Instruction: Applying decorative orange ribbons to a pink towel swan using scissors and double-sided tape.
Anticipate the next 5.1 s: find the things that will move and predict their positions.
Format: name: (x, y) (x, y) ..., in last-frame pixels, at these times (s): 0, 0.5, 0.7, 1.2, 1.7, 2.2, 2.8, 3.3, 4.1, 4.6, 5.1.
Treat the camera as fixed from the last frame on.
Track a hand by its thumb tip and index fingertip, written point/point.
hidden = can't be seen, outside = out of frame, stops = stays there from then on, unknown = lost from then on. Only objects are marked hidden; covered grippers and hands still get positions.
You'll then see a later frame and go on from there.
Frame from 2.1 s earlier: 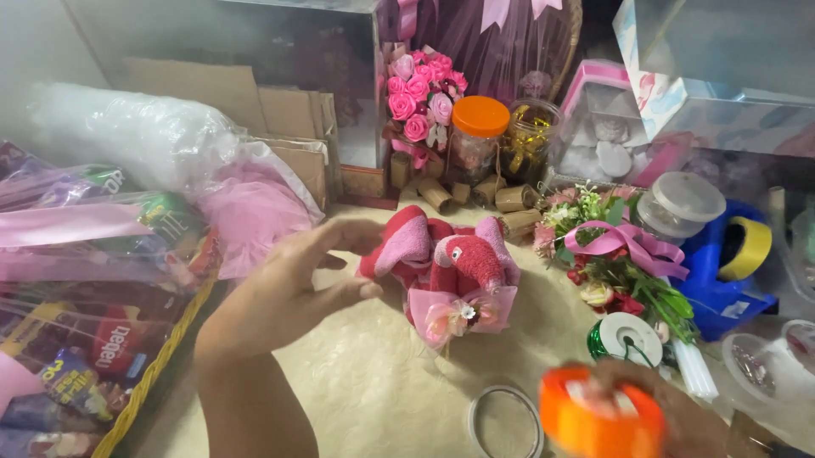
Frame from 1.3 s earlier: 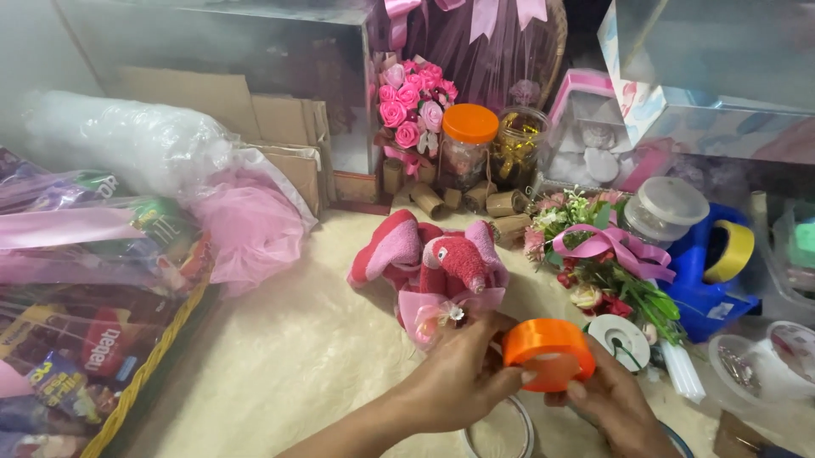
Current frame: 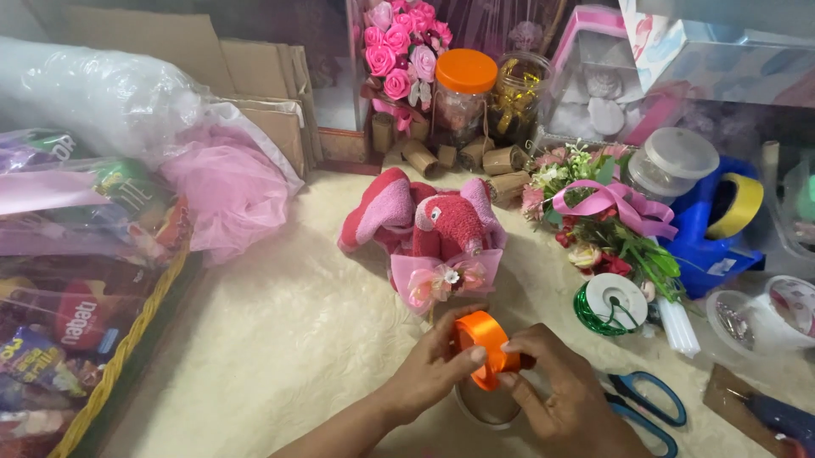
orange ribbon roll: (486, 349) (476, 347) (474, 347) (476, 340) (476, 342) (483, 354) (485, 355) (490, 356) (493, 361) (477, 349) (467, 339)
blue-handled scissors: (630, 402) (630, 402) (630, 402) (630, 402) (630, 402) (630, 402) (630, 402) (630, 402) (630, 402) (630, 402) (621, 379)
left hand: (483, 349)/(486, 312) (493, 361)/(479, 319) (496, 362)/(478, 320) (486, 351)/(473, 314) (495, 366)/(460, 321) (494, 371)/(482, 339) (499, 374)/(482, 341) (495, 373)/(495, 332) (493, 371)/(496, 341) (466, 364)/(469, 335) (445, 354)/(455, 327)
right hand: (504, 375)/(504, 353) (502, 373)/(506, 367) (497, 366)/(508, 375) (511, 370)/(511, 356) (517, 364)/(518, 352) (521, 357)/(519, 361) (521, 364)/(519, 360) (530, 353)/(522, 355) (543, 345)/(533, 359) (600, 348)/(594, 357) (631, 437)/(638, 389)

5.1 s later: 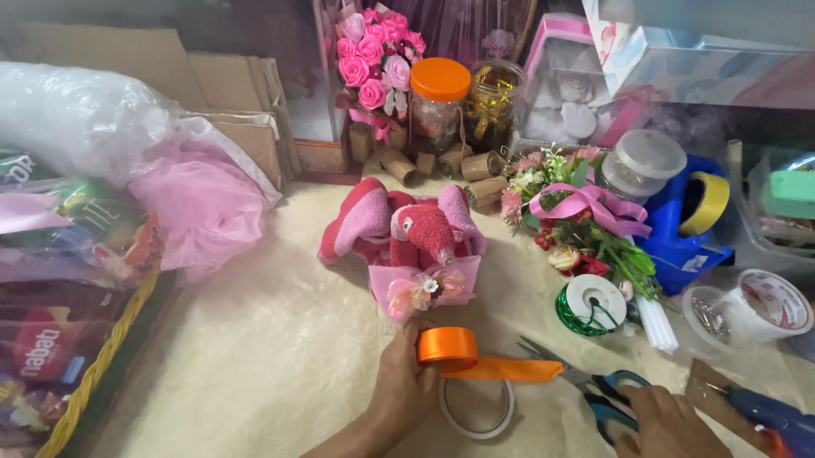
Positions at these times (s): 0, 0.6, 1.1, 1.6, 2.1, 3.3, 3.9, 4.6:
orange ribbon roll: (447, 349) (466, 338) (514, 276) (490, 304) (457, 332) (447, 337) (435, 350) (386, 359)
blue-handled scissors: (592, 385) (636, 398) (602, 392) (563, 385) (559, 385) (554, 386) (545, 394) (551, 355)
left hand: (425, 365)/(434, 338) (443, 351)/(456, 324) (491, 285)/(487, 271) (468, 317)/(472, 291) (446, 339)/(441, 329) (440, 338)/(435, 325) (426, 354)/(426, 338) (380, 348)/(378, 340)
right hand: (615, 438)/(620, 389) (645, 449)/(656, 414) unknown

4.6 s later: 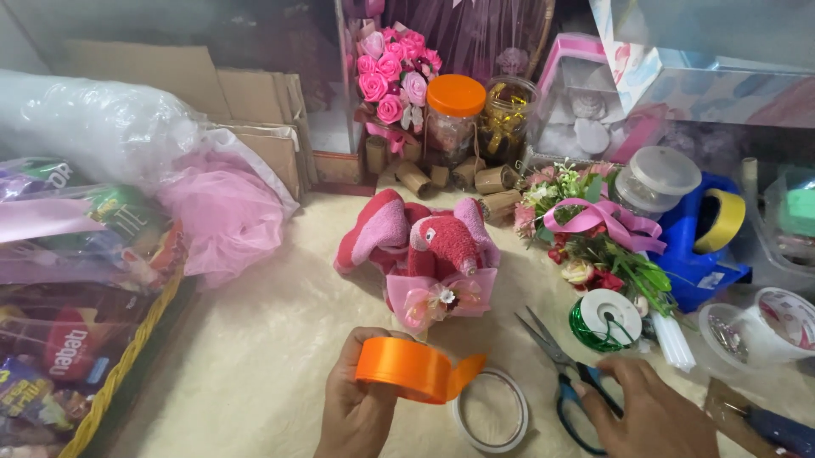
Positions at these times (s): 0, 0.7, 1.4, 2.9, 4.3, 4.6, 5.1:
orange ribbon roll: (404, 369) (417, 419) (533, 344) (514, 338) stops
blue-handled scissors: (568, 369) (576, 391) (576, 391) (619, 420) (511, 410) (509, 409) (505, 406)
left hand: (399, 357)/(397, 349) (424, 400)/(424, 400) (480, 360)/(479, 388) (466, 377)/(469, 388) (471, 377)/(479, 391) stops
right hand: (580, 382)/(601, 368) (472, 381)/(450, 364) (557, 337)/(538, 316) outside/(664, 443) (528, 431)/(535, 449) (518, 433)/(542, 449) (515, 437)/(535, 453)

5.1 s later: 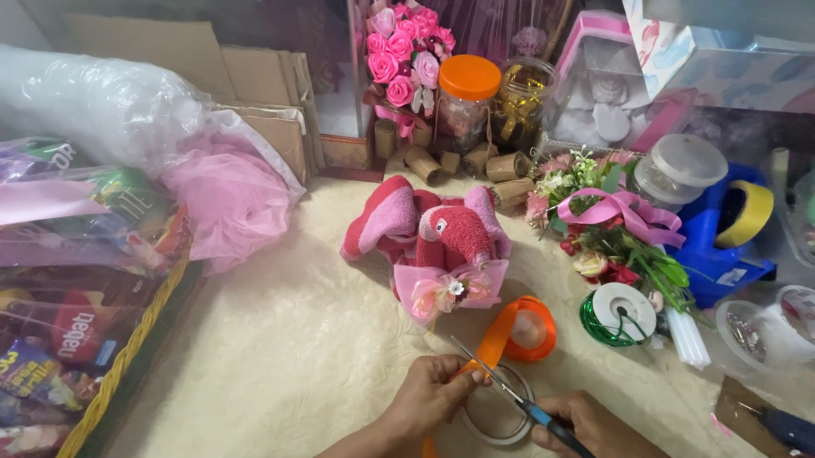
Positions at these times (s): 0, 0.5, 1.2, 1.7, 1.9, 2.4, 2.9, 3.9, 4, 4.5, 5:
orange ribbon roll: (525, 329) (525, 329) (525, 329) (513, 330) (530, 316) (704, 148) (733, 148) stops
blue-handled scissors: (521, 402) (520, 401) (591, 358) (606, 383) stops
cut orange ribbon strip: hidden (471, 375) (469, 367) (460, 361) (458, 358) (447, 366) (460, 341) (475, 268) (477, 273) (478, 273) (484, 242)
left hand: (480, 370)/(488, 383) (484, 375)/(491, 387) (476, 370)/(485, 379) (462, 366)/(458, 379) (460, 363)/(466, 372) (459, 366)/(473, 365) (472, 334)/(465, 334) (445, 285)/(455, 272) (445, 292)/(458, 280) (458, 281)/(462, 274) (467, 245)/(451, 242)
right hand: (523, 428)/(543, 444) (516, 427)/(548, 440) (595, 390)/(620, 387) (518, 320)/(515, 313) (531, 321)/(540, 301) (725, 153)/(746, 158) (509, 425)/(474, 316) (496, 243)/(507, 269) (496, 257)/(504, 279) (495, 262)/(493, 274) (492, 233)/(497, 255)

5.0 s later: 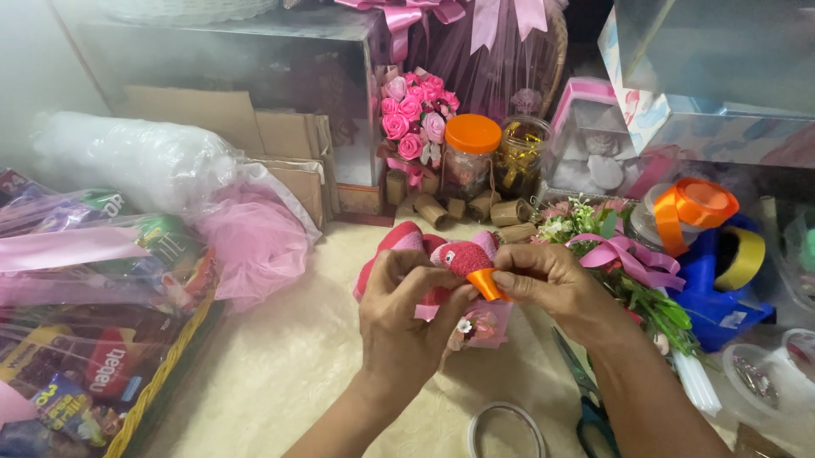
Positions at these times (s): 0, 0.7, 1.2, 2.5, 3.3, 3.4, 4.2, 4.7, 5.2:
cut orange ribbon strip: (486, 284) (482, 266) (481, 261) (477, 287) (490, 302) (489, 301) (493, 300) (491, 297) (486, 296)
left hand: (471, 286)/(456, 283) (466, 262)/(473, 243) (462, 260)/(472, 240) (460, 292)/(478, 259) (477, 304)/(477, 294) (475, 302)/(481, 296) (475, 302)/(479, 296) (470, 298)/(480, 292) (472, 298)/(482, 278)
right hand: (493, 275)/(498, 296) (496, 271)/(491, 279) (497, 273)/(486, 269) (488, 291)/(471, 278) (499, 285)/(496, 287) (500, 282)/(497, 288) (521, 298)/(506, 299) (517, 294)/(501, 284) (508, 298)/(497, 281)

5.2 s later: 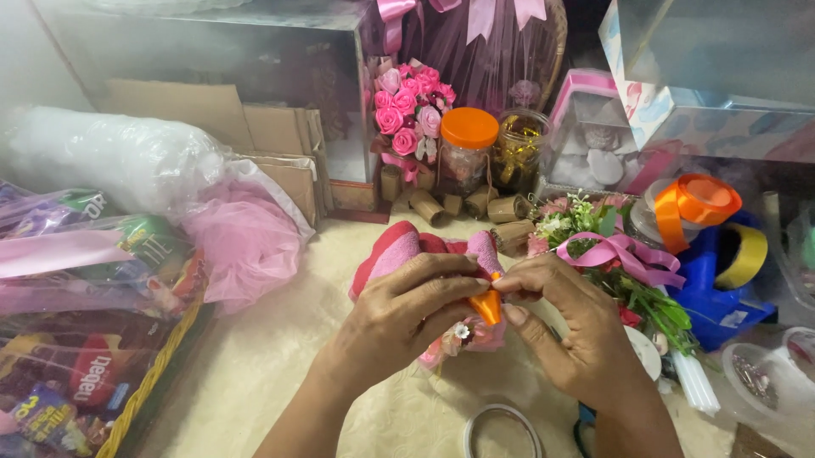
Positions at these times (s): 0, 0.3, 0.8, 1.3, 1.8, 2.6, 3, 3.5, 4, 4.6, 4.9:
cut orange ribbon strip: (486, 304) (488, 303) (487, 292) (483, 287) (482, 305) (505, 386) outside outside (499, 401) outside outside
white double-sided tape roll: (502, 436) (502, 436) (502, 436) (502, 436) (502, 436) (502, 436) (505, 438) (508, 440) outside outside (498, 449)
left hand: (471, 307)/(482, 286) (468, 308)/(484, 288) (466, 297)/(480, 274) (463, 290)/(477, 271) (486, 323)/(486, 284) (479, 339)/(489, 347) outside outside/(504, 416) outside/(492, 444) outside/(490, 442) outside/(506, 419)
right hand: (509, 306)/(498, 288) (515, 301)/(493, 286) (509, 300)/(494, 273) (491, 294)/(490, 284) (499, 295)/(498, 299) (553, 308)/(545, 291) outside (555, 456)/outside (536, 395)/(536, 402) (509, 456)/(515, 456) (547, 447)/(523, 408)

